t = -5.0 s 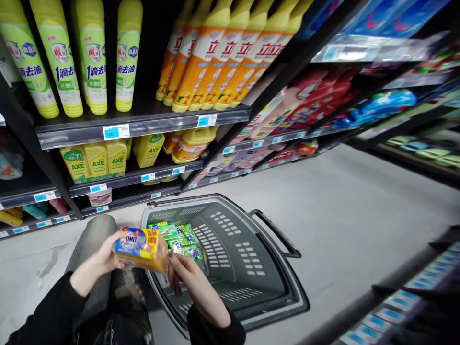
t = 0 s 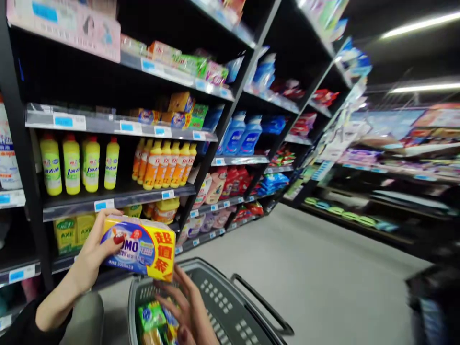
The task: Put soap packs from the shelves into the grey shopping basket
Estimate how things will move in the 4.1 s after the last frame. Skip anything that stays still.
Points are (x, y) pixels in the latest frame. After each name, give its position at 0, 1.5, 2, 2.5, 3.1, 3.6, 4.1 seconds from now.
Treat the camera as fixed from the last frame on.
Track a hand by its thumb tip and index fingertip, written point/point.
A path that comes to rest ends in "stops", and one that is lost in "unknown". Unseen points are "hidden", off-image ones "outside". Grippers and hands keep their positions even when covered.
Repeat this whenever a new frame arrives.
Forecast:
yellow and blue OMO soap pack: (139, 247) (133, 319) (139, 321) (139, 344) (137, 337) (130, 322) outside
left hand: (123, 231)/(118, 214) outside/(113, 278) outside/(117, 278) outside/(119, 297) outside/(117, 298) (117, 312)/(115, 299) outside
right hand: (189, 332)/(172, 268) (157, 307)/(134, 291) (163, 313)/(140, 287) outside/(158, 307) outside/(156, 304) (148, 320)/(143, 301) outside

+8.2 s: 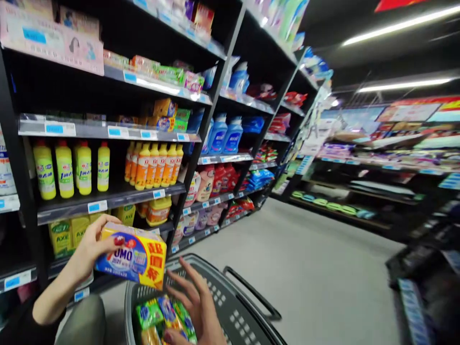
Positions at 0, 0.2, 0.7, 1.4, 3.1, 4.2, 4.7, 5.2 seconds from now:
yellow and blue OMO soap pack: (132, 256) (127, 333) outside (106, 343) (126, 338) outside (121, 338) outside
left hand: (121, 240)/(118, 225) (117, 301)/(114, 286) outside/(93, 330) (94, 338)/(95, 317) outside/(122, 299) outside/(130, 336) unknown
right hand: (170, 327)/(179, 266) outside/(143, 290) outside/(123, 334) (121, 343)/(118, 323) (126, 328)/(130, 301) outside (136, 344)/(132, 342) outside/(137, 335)

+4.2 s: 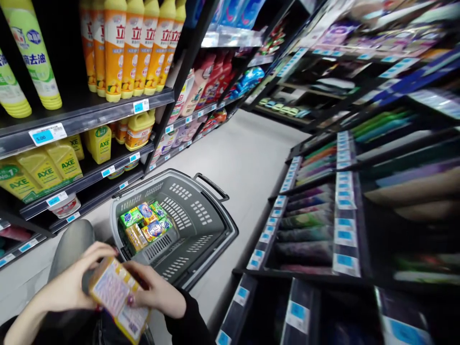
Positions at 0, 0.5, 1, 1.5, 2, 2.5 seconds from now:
yellow and blue OMO soap pack: (120, 298) (108, 260) (110, 263) (139, 280) (145, 212) (143, 211)
right hand: (125, 305)/(115, 276) (122, 264)/(120, 256) (118, 270)/(124, 248) (142, 314)/(128, 250) (155, 219)/(143, 204) (146, 212)/(142, 204)

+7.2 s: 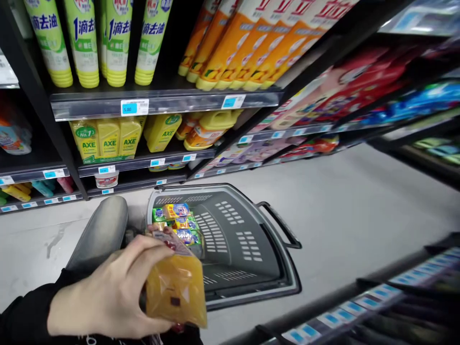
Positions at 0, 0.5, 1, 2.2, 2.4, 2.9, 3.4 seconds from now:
yellow and blue OMO soap pack: (175, 281) (165, 261) (147, 255) (148, 244) (154, 245) (167, 215) (164, 212)
left hand: (171, 319)/(173, 247) (138, 280)/(143, 220) unknown

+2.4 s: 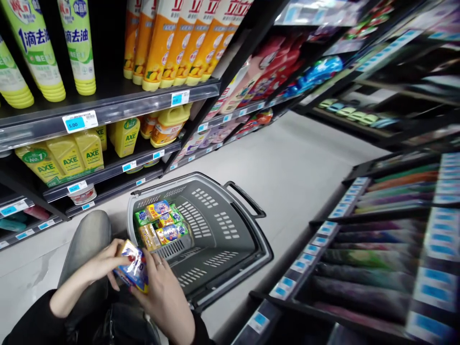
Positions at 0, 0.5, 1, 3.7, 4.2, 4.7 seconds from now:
yellow and blue OMO soap pack: (134, 266) (148, 220) (146, 217) hidden hidden hidden
left hand: (130, 258)/(128, 243) (107, 248)/(111, 243) (108, 245)/(111, 242) unknown
right hand: (137, 287)/(140, 249) (145, 228)/(154, 221) (143, 224)/(152, 215) unknown

